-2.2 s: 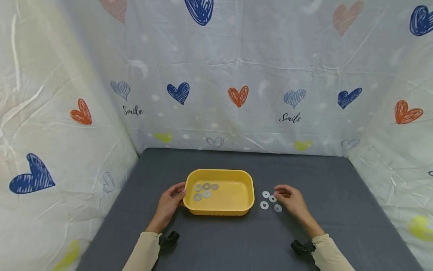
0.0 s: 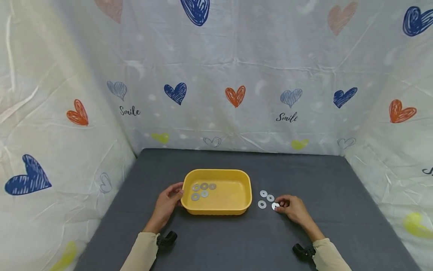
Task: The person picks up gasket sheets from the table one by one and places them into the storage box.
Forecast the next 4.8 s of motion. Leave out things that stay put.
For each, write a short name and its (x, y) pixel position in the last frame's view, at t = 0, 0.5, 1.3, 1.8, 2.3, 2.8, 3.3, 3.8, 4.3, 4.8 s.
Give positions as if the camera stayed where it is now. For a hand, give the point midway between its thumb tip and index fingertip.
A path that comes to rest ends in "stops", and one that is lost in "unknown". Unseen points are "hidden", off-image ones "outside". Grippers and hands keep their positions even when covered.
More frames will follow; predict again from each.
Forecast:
silver metal washer gasket: (275, 206) (277, 206) (274, 205) (270, 199) (261, 192) (248, 187) (240, 186) (230, 185) (221, 182) (214, 184)
right hand: (261, 203) (263, 201) (259, 198) (257, 194) (248, 188) (237, 183) (228, 183) (219, 181) (210, 179) (204, 181)

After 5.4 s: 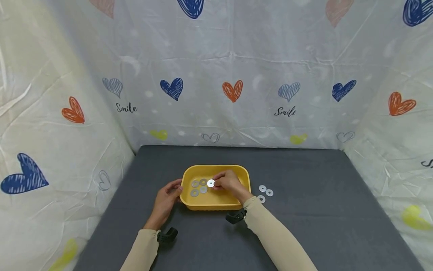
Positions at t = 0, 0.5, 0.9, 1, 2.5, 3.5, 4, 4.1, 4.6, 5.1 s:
right hand: (201, 181) (202, 184) (205, 181) (206, 180) (230, 172) (252, 178) (255, 182) (256, 183) (258, 185) (258, 187)

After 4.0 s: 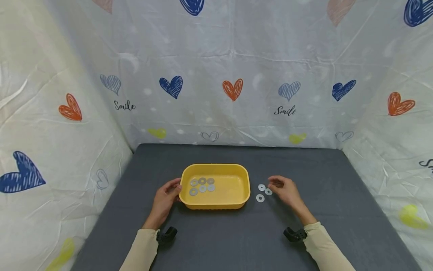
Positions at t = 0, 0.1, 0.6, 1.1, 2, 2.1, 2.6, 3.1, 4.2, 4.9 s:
silver metal washer gasket: (269, 191) (269, 191) (269, 191) (269, 191) (269, 191) (269, 191) (271, 191) (272, 189) (261, 185) (248, 180)
right hand: (255, 181) (255, 182) (257, 184) (257, 186) (255, 190) (256, 190) (258, 188) (260, 185) (248, 181) (235, 177)

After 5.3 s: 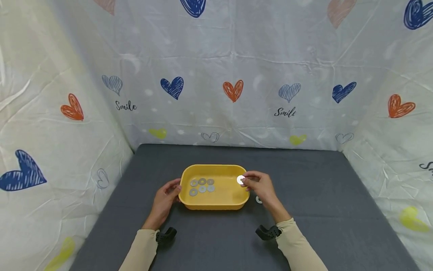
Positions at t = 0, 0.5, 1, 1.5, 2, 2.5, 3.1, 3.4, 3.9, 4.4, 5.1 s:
silver metal washer gasket: (241, 180) (233, 180) (222, 181) (215, 183) (208, 188) (206, 194) (199, 197) stops
right hand: (229, 176) (220, 177) (212, 178) (204, 181) (197, 184) (195, 189) (190, 192) (190, 184) (198, 178) (217, 175) (236, 176)

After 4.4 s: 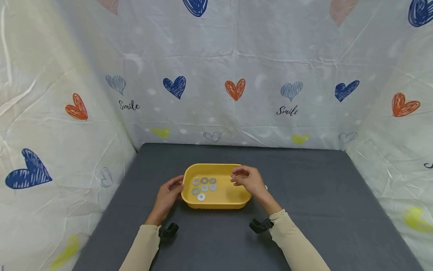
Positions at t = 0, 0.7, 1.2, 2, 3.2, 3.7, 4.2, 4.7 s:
right hand: (219, 174) (238, 175) (247, 177) (252, 181) (251, 186) (252, 185) (255, 182) (253, 178)

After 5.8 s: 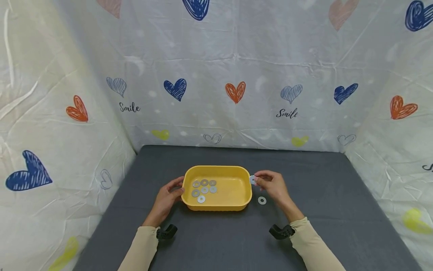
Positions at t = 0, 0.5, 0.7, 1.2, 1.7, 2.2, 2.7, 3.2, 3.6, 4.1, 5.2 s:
silver metal washer gasket: (253, 180) (239, 179) (234, 180) (223, 182) (216, 190) (215, 195) (211, 197) stops
right hand: (240, 175) (227, 175) (222, 176) (211, 180) (206, 186) (204, 190) (202, 192) (205, 183) (210, 180) (230, 177) (245, 188)

